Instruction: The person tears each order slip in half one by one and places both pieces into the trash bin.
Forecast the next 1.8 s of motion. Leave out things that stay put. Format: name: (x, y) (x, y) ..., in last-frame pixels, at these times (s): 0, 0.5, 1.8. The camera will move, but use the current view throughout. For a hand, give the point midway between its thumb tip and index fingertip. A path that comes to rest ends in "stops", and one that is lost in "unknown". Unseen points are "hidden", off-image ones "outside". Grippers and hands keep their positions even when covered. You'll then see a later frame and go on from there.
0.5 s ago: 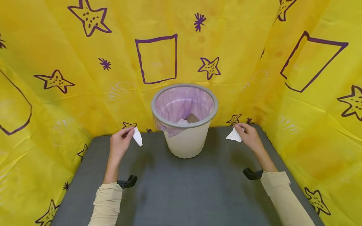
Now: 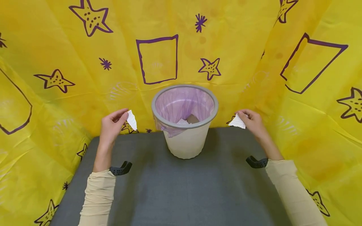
torn white paper slip half: (132, 120) (136, 106) hidden
torn white paper slip half: (238, 122) (231, 109) hidden
left hand: (124, 112) (131, 97) (155, 90)
right hand: (235, 114) (229, 100) (200, 93)

